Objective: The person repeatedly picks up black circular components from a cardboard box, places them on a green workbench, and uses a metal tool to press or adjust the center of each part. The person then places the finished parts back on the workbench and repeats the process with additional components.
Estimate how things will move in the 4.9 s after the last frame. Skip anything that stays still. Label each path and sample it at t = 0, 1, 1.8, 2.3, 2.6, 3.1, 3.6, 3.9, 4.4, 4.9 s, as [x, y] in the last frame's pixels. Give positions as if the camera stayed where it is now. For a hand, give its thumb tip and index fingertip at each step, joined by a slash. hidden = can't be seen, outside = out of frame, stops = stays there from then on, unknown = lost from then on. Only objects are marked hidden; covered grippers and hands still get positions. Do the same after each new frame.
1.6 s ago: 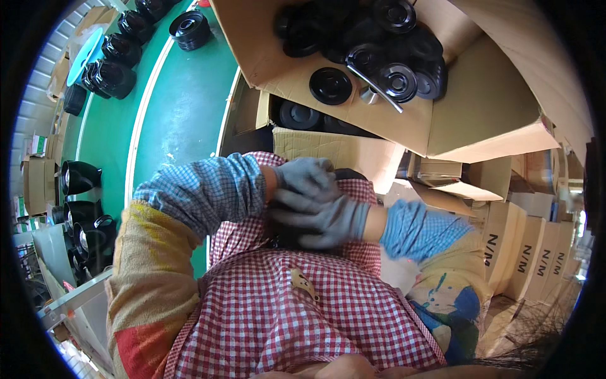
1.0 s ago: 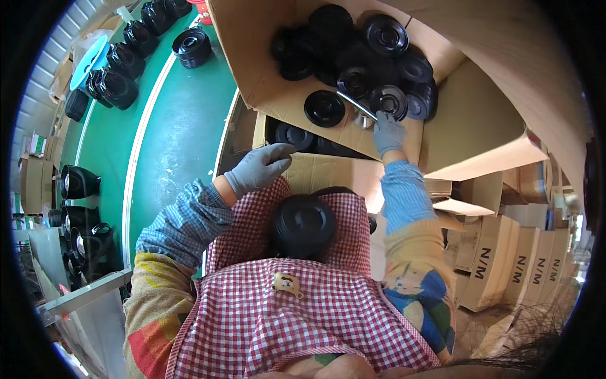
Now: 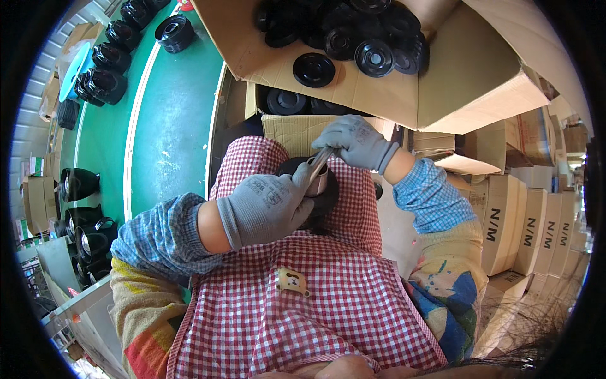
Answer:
metal T-handle wrench: [318, 169] [305, 174] [303, 175] [325, 169] [371, 96] [368, 76] [364, 80] stops
black thermos jug: [312, 210] [312, 210] [312, 210] [312, 210] [312, 210] [268, 164] [101, 126] [96, 111] stops
black thermos jug: [80, 184] [80, 184] [80, 184] [80, 184] [80, 184] [80, 184] [80, 184] [80, 184] [75, 180] [121, 146]
round black plastic cap: [314, 191] [304, 194] [301, 192] [304, 182] [304, 177] [254, 124] hidden hidden hidden hidden
left hand: [304, 203]/[304, 171] [276, 184]/[277, 170] [292, 149]/[283, 152] [340, 136]/[334, 140] [258, 153]/[264, 136] [233, 193]/[237, 184] [112, 136]/[112, 136] [109, 110]/[107, 116] [84, 177]/[74, 176] [141, 168]/[131, 161]
right hand: [331, 149]/[317, 145] [321, 188]/[324, 165] [316, 180]/[308, 163] [318, 189]/[318, 175] [370, 126]/[376, 105] [355, 87]/[362, 78] [363, 134]/[364, 125] [364, 150]/[367, 140] [361, 147]/[364, 137] [269, 146]/[272, 105]

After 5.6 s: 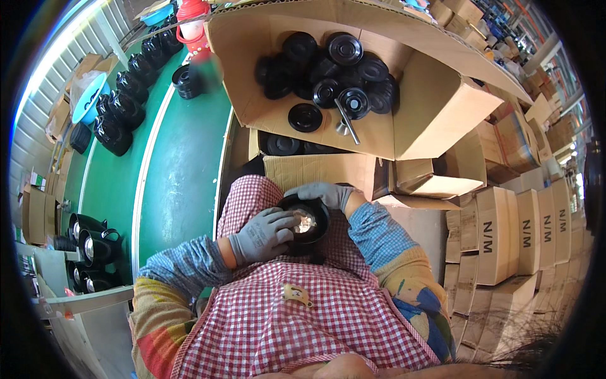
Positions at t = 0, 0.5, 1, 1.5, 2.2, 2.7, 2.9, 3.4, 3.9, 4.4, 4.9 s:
black thermos jug: [304, 226] [303, 220] [303, 220] [300, 234] [302, 230] [297, 234] [312, 230] [295, 235] [287, 235] [295, 233] [292, 230]
round black plastic cap: [305, 117] [307, 119] [310, 181] [302, 208] [303, 204] [301, 208] [312, 211] [303, 208] [297, 210] [304, 207] [304, 204]
left hand: [286, 248]/[291, 237] [265, 186]/[267, 170] [294, 187]/[299, 171] [295, 193]/[303, 199] [296, 204]/[304, 191] [306, 217]/[303, 172] [311, 229]/[310, 178] [305, 217]/[302, 176] [303, 186]/[307, 179] [321, 191]/[322, 189] [321, 196]/[333, 186]
right hand: [301, 191]/[286, 188] [311, 134]/[311, 131] [343, 174]/[325, 175] [316, 206]/[319, 208] [322, 197]/[313, 193] [315, 211]/[308, 189] [318, 205]/[313, 183] [314, 215]/[308, 195] [291, 237]/[273, 199] [298, 233]/[278, 207] [293, 234]/[271, 211]

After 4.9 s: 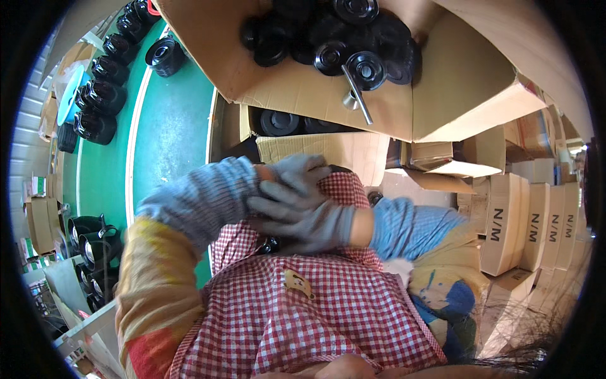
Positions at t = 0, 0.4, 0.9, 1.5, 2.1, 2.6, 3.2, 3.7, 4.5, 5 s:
metal T-handle wrench: [356, 96] [356, 96] [346, 95] [309, 200] [309, 205] [315, 207] [310, 203] [298, 191] [329, 94] [337, 89]
black thermos jug: [289, 239] [290, 235] [305, 231] [305, 231] [305, 231] [305, 231] [305, 231] [305, 231] [300, 217] [185, 147]
round black plastic cap: [301, 208] [302, 209] [301, 208] [309, 213] [310, 213] [311, 220] [302, 210] [290, 202] [302, 196] hidden
left hand: [322, 191]/[336, 179] [321, 197]/[334, 183] [280, 135]/[282, 116] [289, 228]/[291, 203] [284, 233]/[285, 208] [299, 210]/[288, 205] [314, 152]/[318, 140] [349, 246]/[343, 233] [262, 251]/[282, 248] [174, 190]/[167, 172]
right hand: [289, 247]/[262, 226] [286, 247]/[258, 227] [352, 115]/[356, 96] [331, 181]/[309, 174] [329, 200]/[322, 187] [324, 218]/[308, 201] [329, 198]/[290, 158] [288, 167]/[272, 161] [343, 101]/[350, 106] [346, 108]/[341, 99]

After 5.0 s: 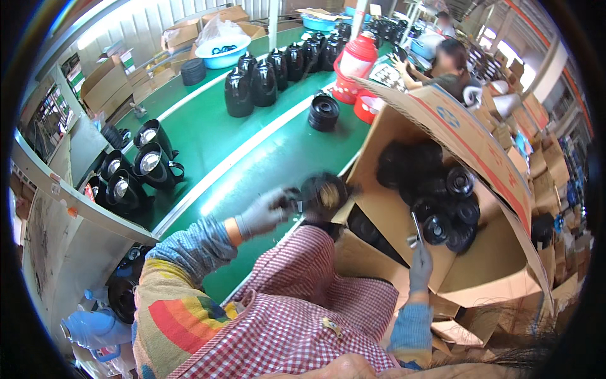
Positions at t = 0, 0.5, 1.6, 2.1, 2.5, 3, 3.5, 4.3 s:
black thermos jug: [321, 196] [253, 104] [248, 96] stops
black thermos jug: [153, 139] [153, 139] [170, 125] [350, 210] [347, 307] [352, 296] [360, 294] [353, 306]
round black plastic cap: [437, 229] [437, 229] [437, 229] [437, 229] [437, 229] [437, 229] [436, 251] [393, 293]
left hand: [283, 212]/[289, 197] [255, 111]/[253, 117] [179, 120]/[178, 112] [345, 226]/[355, 212] [322, 320]/[338, 311] [328, 306]/[343, 297] [341, 266]/[350, 261] [373, 264]/[374, 279]
right hand: [414, 247]/[414, 240] [388, 285]/[388, 281] [384, 281]/[384, 278] [370, 217]/[383, 203] [364, 291]/[353, 276] [426, 231]/[436, 237] [441, 254]/[440, 257] [387, 295]/[377, 286]

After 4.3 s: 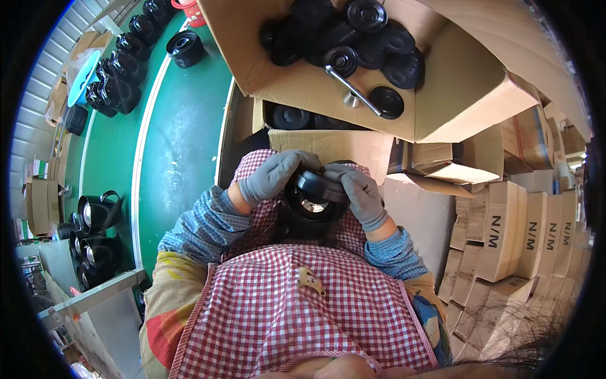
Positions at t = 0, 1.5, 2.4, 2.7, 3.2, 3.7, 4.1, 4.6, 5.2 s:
metal T-handle wrench: [352, 92] [352, 92] [352, 92] [352, 92] [352, 92] [352, 92] [352, 92] [352, 92] [324, 135]
black thermos jug: [312, 212] [304, 220] [322, 222] [305, 216] [304, 216] [297, 220] [294, 223] [291, 214] [306, 208]
round black plastic cap: [319, 187] [307, 197] [324, 202] [313, 191] [310, 190] [304, 194] [303, 197] [307, 194] [309, 189]
left hand: [296, 155]/[316, 170] [310, 186]/[314, 185] [323, 228]/[328, 175] [302, 173]/[293, 134] [295, 175]/[293, 152] [322, 175]/[329, 172] [322, 172]/[324, 171] [343, 178]/[338, 172] [288, 129]/[296, 99]
right hand: [342, 180]/[327, 175] [324, 214]/[321, 197] [326, 198]/[328, 170] [311, 235]/[301, 198] [318, 236]/[310, 185] [301, 230]/[277, 191] [290, 231]/[267, 196] [289, 227]/[270, 192] [350, 149]/[339, 129]

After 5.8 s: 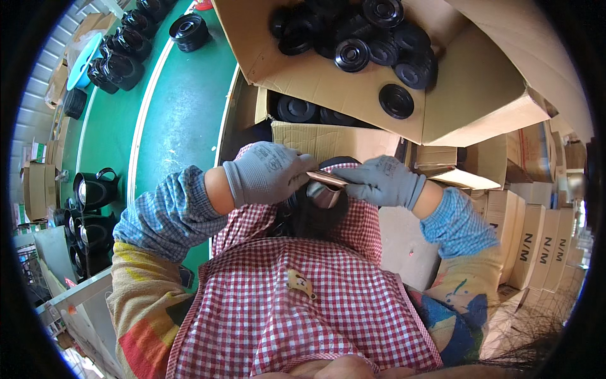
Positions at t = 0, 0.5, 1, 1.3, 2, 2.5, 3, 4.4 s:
metal T-handle wrench: [324, 184] [318, 185] [314, 160] [326, 163] [361, 82] stops
black thermos jug: [313, 216] [313, 216] [313, 216] [313, 216] [308, 197] [146, 102] [118, 90] [105, 95]
black thermos jug: [95, 189] [95, 189] [95, 189] [95, 189] [95, 189] [95, 189] [95, 189] [294, 211]
round black plastic cap: [318, 198] [310, 188] [302, 176] [309, 172] [311, 180] hidden hidden hidden
left hand: [308, 176]/[306, 167] [334, 146]/[336, 140] [359, 229]/[352, 214] [354, 236]/[345, 226] [269, 227]/[286, 225] [142, 127]/[142, 121] [124, 94]/[122, 98] [260, 182]/[272, 186]
right hand: [349, 194]/[337, 172] [308, 204]/[288, 152] [349, 129]/[295, 122] [320, 147]/[315, 157] [370, 93]/[376, 92] [363, 151]/[360, 146] [355, 165]/[357, 161] [308, 199]/[320, 167]

